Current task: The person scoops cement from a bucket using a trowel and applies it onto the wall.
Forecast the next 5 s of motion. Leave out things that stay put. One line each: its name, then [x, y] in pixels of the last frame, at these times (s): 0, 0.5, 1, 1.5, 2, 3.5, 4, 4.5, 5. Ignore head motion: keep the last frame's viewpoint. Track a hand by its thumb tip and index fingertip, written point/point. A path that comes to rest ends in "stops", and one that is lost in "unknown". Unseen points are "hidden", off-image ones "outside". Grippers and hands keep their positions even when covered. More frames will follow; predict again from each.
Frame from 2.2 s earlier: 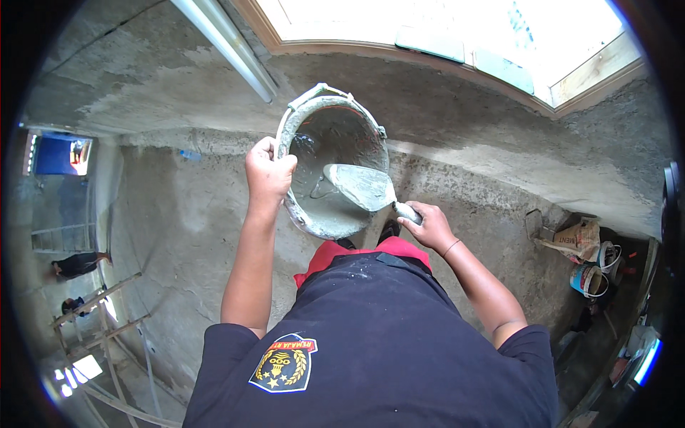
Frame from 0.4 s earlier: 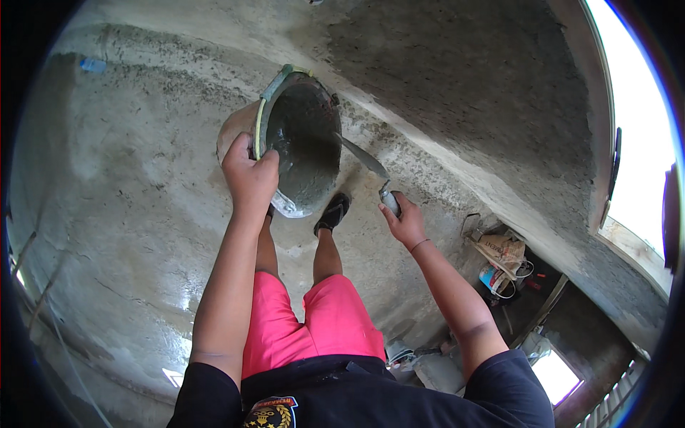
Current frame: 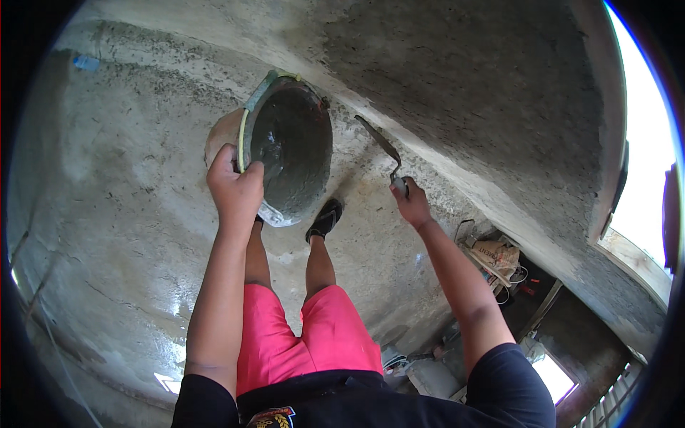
cement-stained bucket: [276, 149] [267, 168] [269, 172] [276, 176] [276, 174] [275, 175] stops
metal cement trowel: [385, 147] [389, 119] [389, 133] [405, 136] [403, 126] [397, 132] [390, 126] [395, 120] [398, 119]
left hand: [253, 164]/[247, 165] [245, 183]/[241, 183] [251, 187]/[247, 190] [257, 193]/[252, 195] [256, 189]/[252, 191] [255, 192]/[250, 195] [255, 196]/[250, 199] stops
right hand: [391, 187]/[398, 182] [392, 142]/[400, 146] [393, 157]/[399, 159] [403, 162]/[411, 166] [402, 153]/[409, 156] [398, 148]/[407, 154] [399, 145]/[408, 146] [401, 144]/[413, 146] [404, 142]/[416, 144]

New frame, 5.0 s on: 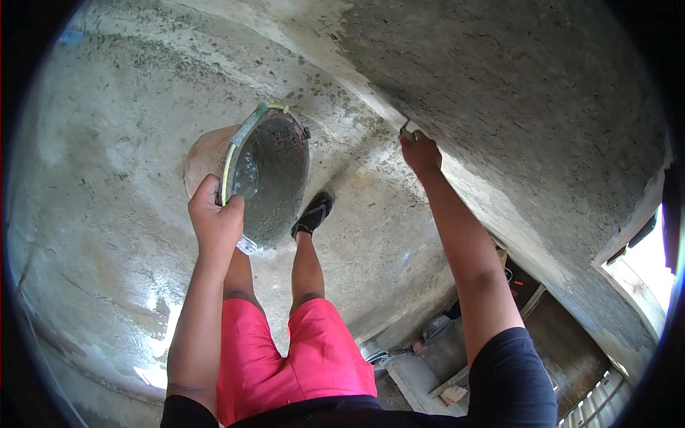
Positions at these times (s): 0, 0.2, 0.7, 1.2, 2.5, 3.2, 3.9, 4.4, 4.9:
cement-stained bucket: [254, 178] [245, 186] [268, 252] outside [433, 417] [415, 400] [406, 380] [395, 345] [363, 296]
metal cement trowel: [398, 109] [399, 120] [402, 217] [412, 299] [394, 305] [382, 273] [374, 252] [376, 249] [367, 238]
left hand: [235, 196]/[228, 200] [225, 204]/[218, 209] [202, 253]/[188, 255] unknown
right hand: [403, 135]/[415, 138] [395, 147]/[405, 150] [422, 275]/[437, 254] [472, 291]/[479, 271] [448, 314]/[456, 282] [428, 304]/[435, 270] [420, 294]/[424, 260] [417, 293]/[420, 264] [404, 288]/[407, 261]

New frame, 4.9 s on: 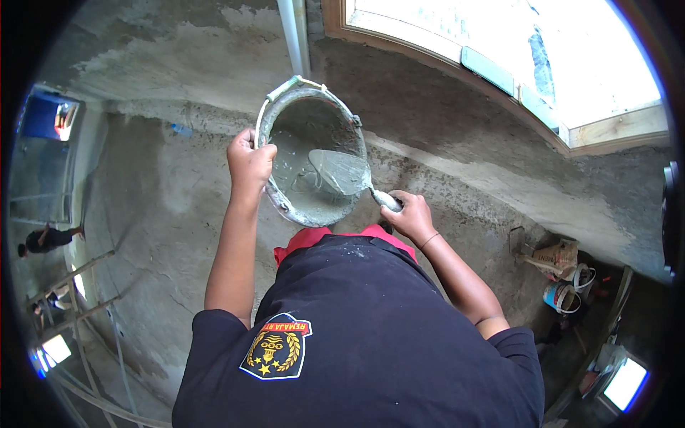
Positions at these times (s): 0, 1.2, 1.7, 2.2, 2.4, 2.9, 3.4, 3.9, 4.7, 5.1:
cement-stained bucket: [311, 154] [306, 153] [306, 157] [308, 159] [310, 158] [305, 165] [301, 182] stops
metal cement trowel: [349, 175] [347, 187] [344, 193] [356, 185] [365, 178] [386, 166] [391, 151] [403, 148] [404, 155] [400, 147]
left hand: [270, 150]/[264, 148] [277, 146]/[275, 143] [277, 151]/[273, 148] [282, 160]/[277, 160] [287, 162]/[283, 162] [288, 174]/[285, 174] [283, 193]/[281, 192] [287, 195]/[284, 194] stops
right hand: [385, 208]/[389, 197] [360, 229]/[372, 221] [358, 231]/[370, 225] [372, 217]/[383, 211] [381, 208]/[391, 205] [396, 192]/[404, 188] [395, 169]/[407, 171] [406, 167]/[416, 173] [403, 171]/[415, 176] [402, 161]/[415, 166]

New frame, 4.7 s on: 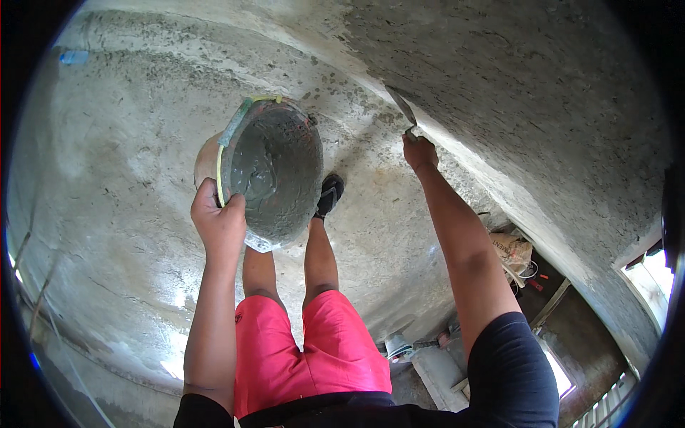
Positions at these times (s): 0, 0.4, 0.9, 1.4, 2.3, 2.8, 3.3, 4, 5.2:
metal cement trowel: [406, 110] [403, 96] [400, 95] [398, 95] [389, 90] [397, 91] [399, 90] [385, 102] [325, 161]
left hand: [233, 195]/[229, 197] [230, 195]/[224, 199] [233, 196]/[228, 199] [234, 199]/[231, 197] [233, 203]/[231, 196] [233, 201]/[229, 201] [235, 203]/[233, 196] [230, 204]/[226, 204] [236, 182]/[234, 179]
right hand: [401, 134]/[412, 142] [403, 118]/[414, 127] [399, 116]/[412, 124] [398, 117]/[410, 126] [391, 114]/[404, 122] [398, 115]/[410, 120] [399, 114]/[414, 120] [396, 121]/[410, 126] [373, 189]/[375, 171]

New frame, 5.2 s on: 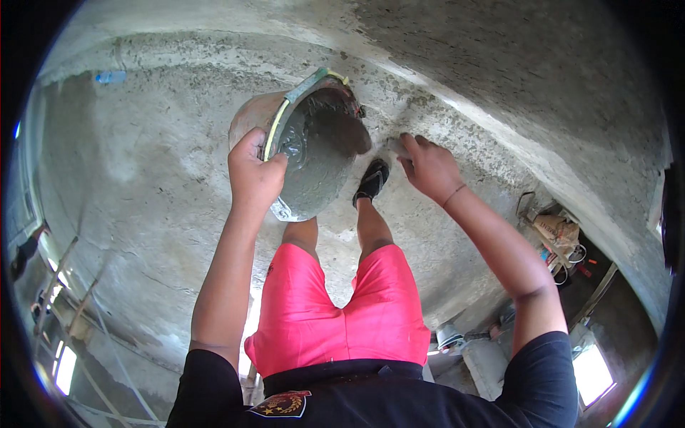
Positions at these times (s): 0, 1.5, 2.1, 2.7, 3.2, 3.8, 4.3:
cement-stained bucket: [303, 143] [307, 128] [303, 118] [260, 126] [144, 104] hidden hidden
metal cement trowel: [360, 138] [353, 149] [391, 126] [370, 139] [295, 93] [135, 57] [71, 55]
left hand: [278, 156]/[275, 153] [274, 140]/[267, 142] [269, 133]/[264, 133] [226, 143]/[217, 145] [85, 146]/[80, 144] unknown
right hand: [406, 161]/[406, 144] [384, 187]/[392, 176] [406, 169]/[417, 158] [409, 195]/[421, 178] [376, 158]/[390, 124] [209, 77]/[219, 29] [84, 93]/[102, 55]

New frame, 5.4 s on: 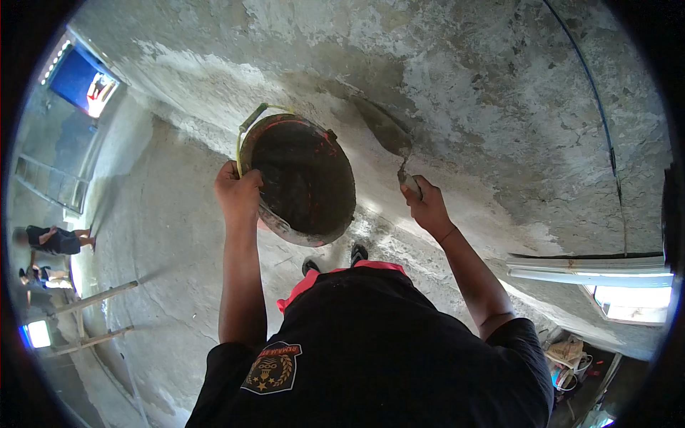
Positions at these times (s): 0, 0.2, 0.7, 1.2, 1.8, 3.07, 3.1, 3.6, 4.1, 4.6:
metal cement trowel: [391, 135] [392, 133] [391, 138] [385, 149] [392, 133] [392, 147] [392, 144] [394, 142] [386, 140] [393, 142]
right hand: [402, 189]/[409, 188] [403, 187]/[408, 187] [402, 192]/[408, 190] [397, 200]/[404, 201] [405, 188]/[414, 190] [407, 204]/[414, 203] [407, 201]/[414, 200] [401, 196]/[410, 194] [396, 193]/[403, 195] [402, 197]/[408, 199]

